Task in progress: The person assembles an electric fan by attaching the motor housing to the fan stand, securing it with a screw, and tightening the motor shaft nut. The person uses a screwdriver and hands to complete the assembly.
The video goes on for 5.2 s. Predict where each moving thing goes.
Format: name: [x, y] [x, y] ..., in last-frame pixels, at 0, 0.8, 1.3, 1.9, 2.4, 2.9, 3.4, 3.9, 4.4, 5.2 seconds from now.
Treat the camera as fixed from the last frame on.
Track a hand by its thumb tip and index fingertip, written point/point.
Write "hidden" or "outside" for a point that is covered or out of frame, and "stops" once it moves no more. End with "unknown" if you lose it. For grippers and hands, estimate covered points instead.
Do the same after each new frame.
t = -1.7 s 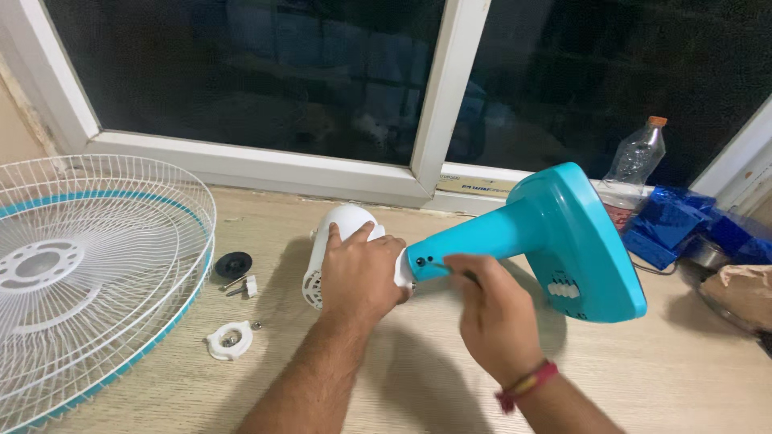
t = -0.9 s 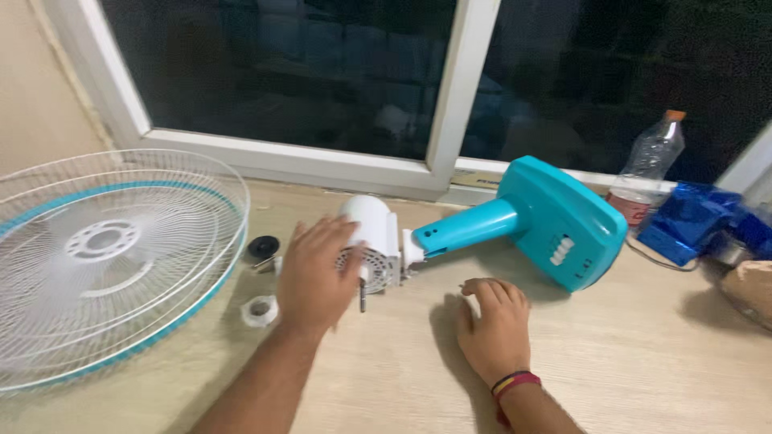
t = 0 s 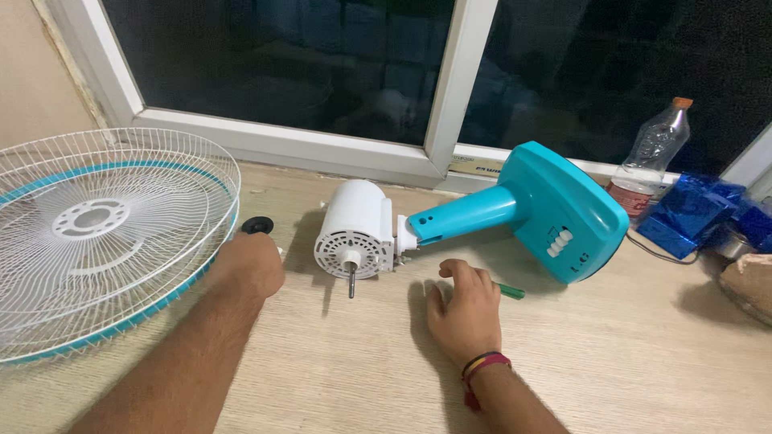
teal fan stand: [543, 213] [543, 213] [543, 213] [551, 226] [567, 246] [576, 253] [577, 245] [577, 240] [580, 242] [580, 245]
left hand: [270, 265]/[262, 260] [332, 221]/[333, 214] [444, 267]/[435, 257] [400, 267]/[403, 242] [392, 283]/[399, 254] [387, 288]/[412, 247] [382, 293]/[423, 254] [379, 293]/[420, 256] [408, 309]/[416, 271] [410, 261]/[415, 262]
right hand: [436, 293]/[441, 270] [438, 285]/[446, 265] [448, 280]/[445, 271] [460, 274]/[464, 249] [436, 285]/[432, 238] [452, 279]/[438, 244] [468, 293]/[443, 254] [477, 290]/[444, 252] [475, 286]/[450, 243] [459, 283]/[444, 237]

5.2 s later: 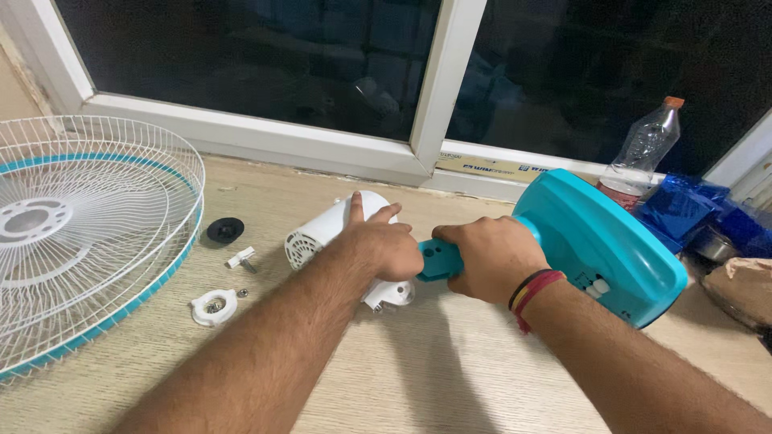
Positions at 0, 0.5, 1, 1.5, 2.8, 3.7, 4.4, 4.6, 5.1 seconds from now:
teal fan stand: [579, 247] [575, 255] [566, 259] [553, 259] [565, 263] [564, 263] [556, 249] [558, 242] [555, 228]
white fan motor housing: [335, 231] [335, 228] [336, 225] [340, 229] [336, 233] [338, 231] [353, 218] [359, 226] [348, 240]
left hand: [402, 263]/[406, 263] [398, 264]/[396, 266] [407, 266]/[403, 263] [382, 263]/[392, 258] [367, 281]/[352, 295] [376, 273]/[352, 283] [364, 226]/[356, 223] [385, 197]/[383, 162] [387, 235]/[370, 195]
right hand: [454, 288]/[439, 237] [457, 311]/[434, 260] [446, 316]/[421, 262] [435, 315]/[415, 265] [431, 303]/[415, 244] [430, 292]/[420, 241] [438, 292]/[472, 270] [445, 251]/[443, 284] [422, 254]/[434, 273]

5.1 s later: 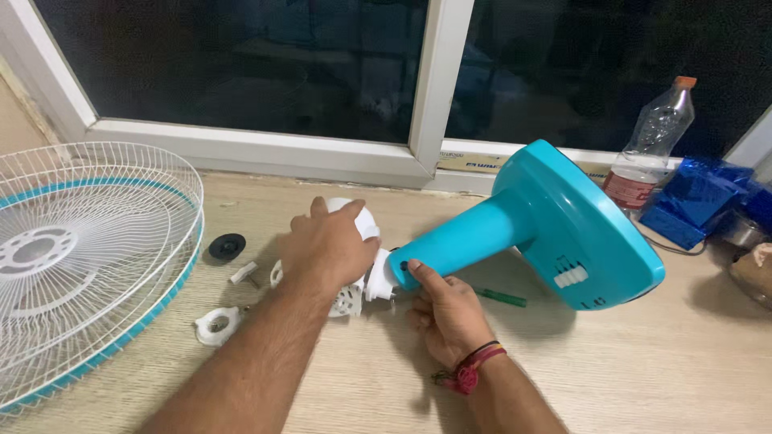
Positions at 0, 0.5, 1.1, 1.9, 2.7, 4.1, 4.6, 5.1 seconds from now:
teal fan stand: [549, 227] [550, 229] [547, 224] [554, 235] [551, 233] [541, 217] [538, 213] [527, 214]
white fan motor housing: [338, 253] [334, 264] [309, 257] [304, 254] [306, 255] [306, 253] [308, 256] [302, 256]
left hand: [376, 245]/[358, 205] [387, 276]/[382, 248] [371, 323]/[383, 263] [375, 303]/[378, 265] [375, 306]/[382, 253] [372, 301]/[380, 268] [374, 303]/[379, 266] [379, 307]/[376, 264]
right hand: [415, 261]/[428, 280] [417, 266]/[431, 281] [419, 265]/[425, 279] [414, 265]/[425, 284] [412, 263]/[419, 285] [416, 255]/[404, 258] [407, 269]/[398, 262] [400, 270]/[400, 261]

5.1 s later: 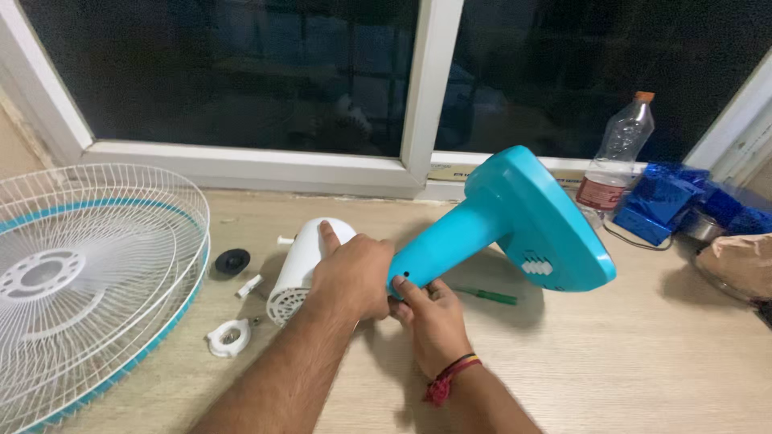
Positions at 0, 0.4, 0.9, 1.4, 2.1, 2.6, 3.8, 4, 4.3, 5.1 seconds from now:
teal fan stand: [516, 221] [522, 226] [521, 227] [504, 218] [483, 216] [490, 211] [570, 266] [570, 266] [570, 266] [573, 255]
white fan motor housing: [308, 268] [311, 267] [309, 265] [307, 266] [306, 264] [318, 270] [348, 261] stops
green screwdriver: [489, 295] [489, 295] [489, 295] [489, 295] [486, 306] hidden [462, 301] stops
white wing-knob screw: [250, 287] [250, 287] [250, 287] [250, 287] [250, 287] hidden [264, 276] [263, 276] [340, 234] [448, 240]
left hand: [383, 312]/[379, 272] [391, 316]/[385, 274] [398, 312]/[384, 287] [387, 306]/[376, 294] [374, 298]/[368, 262] [306, 315]/[273, 264] [256, 288]/[255, 263] [257, 285]/[259, 267] [339, 233]/[341, 222] [412, 281]/[422, 297]
right hand: [401, 277]/[400, 268] [400, 279]/[405, 272] [404, 283]/[406, 271] [444, 304]/[445, 292] [488, 317]/[483, 301] [419, 279]/[389, 229] [453, 336]/[466, 288] [451, 334]/[467, 290] [461, 318]/[475, 281] [459, 239]/[448, 218]

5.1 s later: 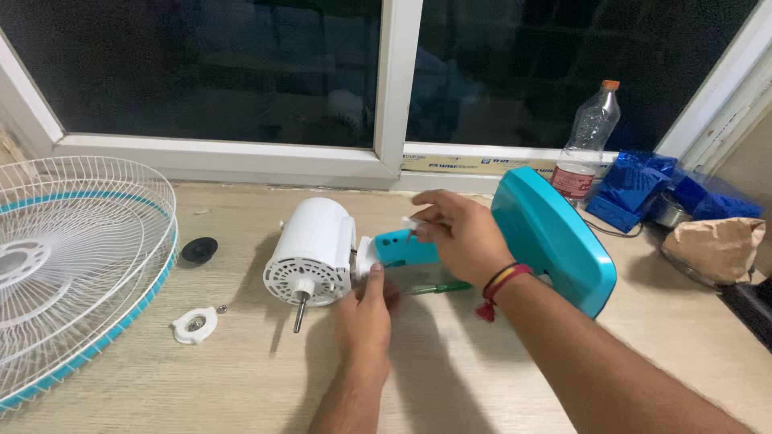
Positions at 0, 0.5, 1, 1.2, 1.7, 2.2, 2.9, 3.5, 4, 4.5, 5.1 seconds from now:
teal fan stand: [537, 241] [535, 240] [525, 228] [526, 225] [522, 207] [526, 232] stops
white wing-knob screw: [411, 227] [405, 224] [393, 235] [388, 240] [391, 251] [381, 251] [390, 248] [394, 251] [383, 255] stops
left hand: [378, 269]/[390, 285] [350, 258]/[398, 264] [353, 266]/[378, 262] [355, 267]/[381, 266] [359, 267]/[395, 274] [359, 263]/[390, 262] [374, 253]/[386, 253] [375, 247]/[387, 255] [368, 252]/[379, 256] [375, 252]/[385, 254] [372, 254]/[392, 255]
right hand: [422, 225]/[410, 204] [413, 221]/[400, 214] [402, 240]/[384, 227] [390, 242]/[376, 231] [388, 260]/[375, 251] [378, 241]/[380, 246] [399, 255]/[399, 249] [414, 258]/[403, 230] [390, 261]/[376, 249] [400, 262]/[387, 232] [389, 257]/[380, 246]

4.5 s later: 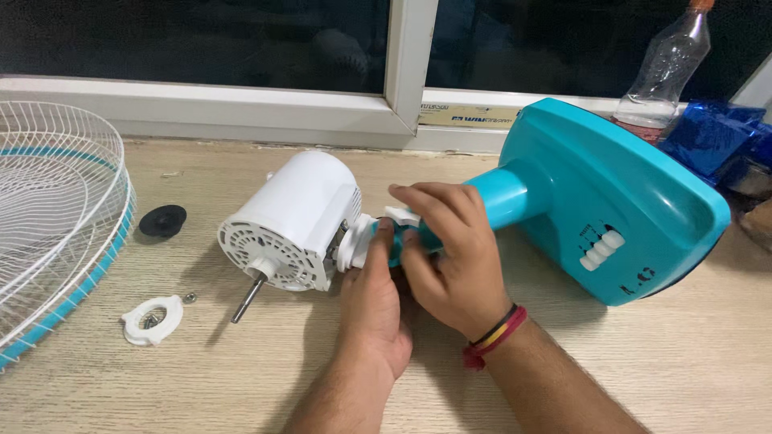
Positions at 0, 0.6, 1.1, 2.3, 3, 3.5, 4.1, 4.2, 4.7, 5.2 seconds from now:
white fan motor housing: [291, 221] [293, 220] [289, 222] [290, 219] [291, 220] [291, 220] [267, 210] stops
left hand: [379, 222]/[393, 226] [376, 225]/[402, 227] [374, 229]/[399, 229] [375, 227]/[399, 227] [370, 227]/[396, 227] [366, 228]/[398, 240] [401, 215]/[396, 195] [395, 221]/[408, 208] [418, 241]/[389, 211] [388, 208]/[408, 187]
right hand: [415, 236]/[396, 191] [399, 229]/[386, 213] [412, 230]/[403, 197] [397, 226]/[376, 204] [404, 236]/[399, 196] [412, 232]/[411, 204] [440, 220]/[433, 198] stops

